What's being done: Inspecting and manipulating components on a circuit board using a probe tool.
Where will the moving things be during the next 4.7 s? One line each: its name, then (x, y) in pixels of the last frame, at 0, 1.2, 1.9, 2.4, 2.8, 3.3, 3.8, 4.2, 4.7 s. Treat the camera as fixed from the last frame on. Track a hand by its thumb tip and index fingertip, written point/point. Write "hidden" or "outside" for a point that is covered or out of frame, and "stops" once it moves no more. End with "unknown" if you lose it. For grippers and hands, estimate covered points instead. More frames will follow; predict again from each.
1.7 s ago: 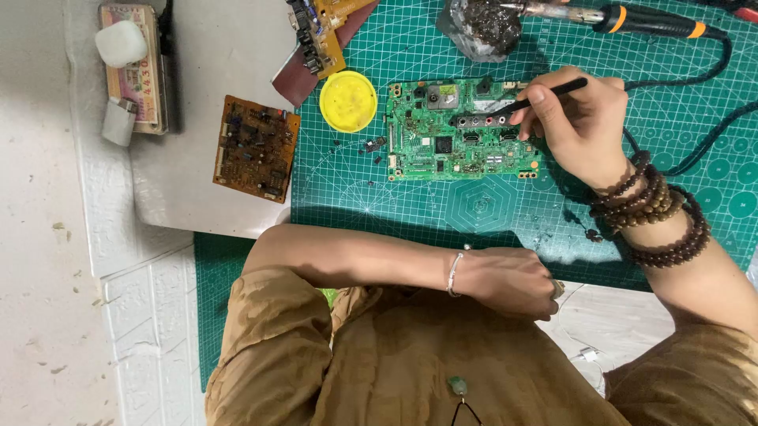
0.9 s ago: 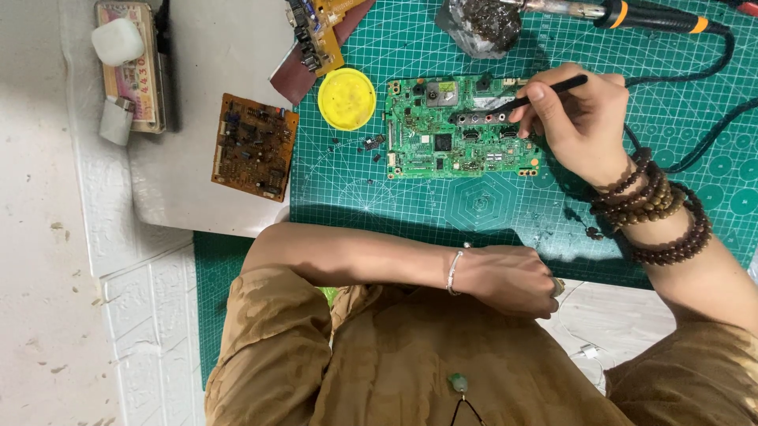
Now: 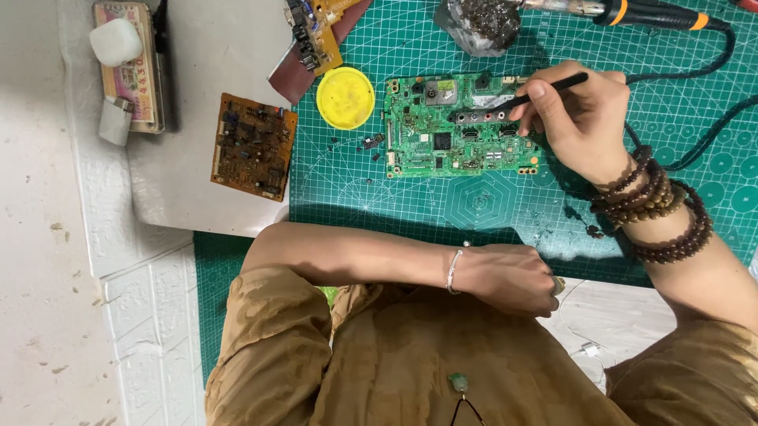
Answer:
green circuit board: (461, 125) (461, 125) (466, 127) (467, 125) (467, 125) (466, 125) (478, 118) stops
black tweezer-like probe tool: (539, 93) (537, 93) (539, 92) (539, 91) (542, 91) (545, 90) (550, 87) (557, 80) (564, 74)
left hand: (544, 306)/(527, 298) (596, 305)/(574, 291) (456, 86)/(445, 75) (442, 88)/(446, 79) (445, 93)/(449, 81) (449, 89)/(446, 75) (469, 85)/(457, 67) (463, 96)/(464, 69) (463, 91)/(462, 64)
right hand: (531, 84)/(521, 95) (532, 84)/(521, 95) (535, 80)/(525, 93) (534, 83)/(523, 93) (538, 81)/(529, 93) (542, 77)/(533, 93) (551, 72)/(540, 86) (561, 66)/(544, 79) (568, 56)/(554, 72)

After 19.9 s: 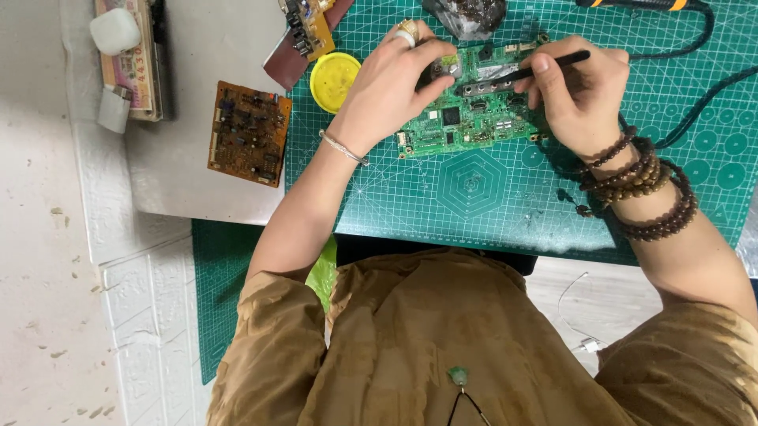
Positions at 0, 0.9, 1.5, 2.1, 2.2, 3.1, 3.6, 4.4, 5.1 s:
right hand: (538, 55)/(528, 70) (538, 52)/(529, 68) (540, 50)/(531, 67) (542, 51)/(530, 66) (541, 50)/(530, 67) (529, 60)/(519, 72) (524, 60)/(514, 72) (524, 67)/(518, 75) (524, 68)/(514, 77)

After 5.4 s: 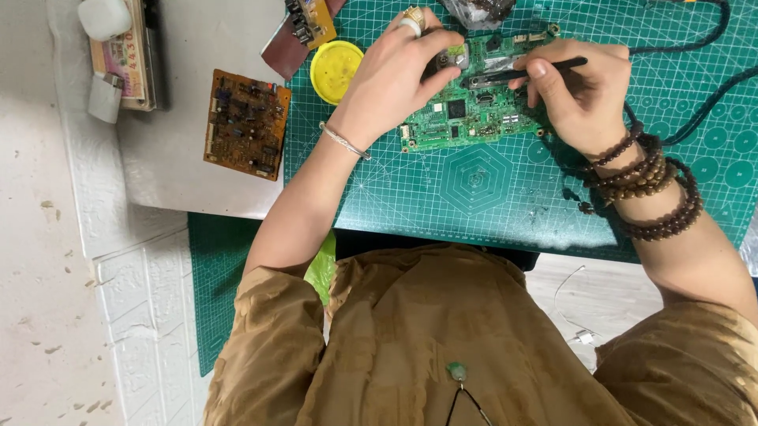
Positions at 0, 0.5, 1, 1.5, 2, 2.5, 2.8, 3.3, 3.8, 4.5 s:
black tweezer-like probe tool: (533, 71) (531, 76) (527, 76) (525, 83) (529, 82) (523, 88) (518, 92) stops
right hand: (533, 60)/(522, 69) (529, 65)/(523, 76) (525, 69)/(514, 75) (522, 80)/(513, 82) (530, 76)/(521, 79) (519, 78)/(514, 88) (509, 87)/(506, 89) stops

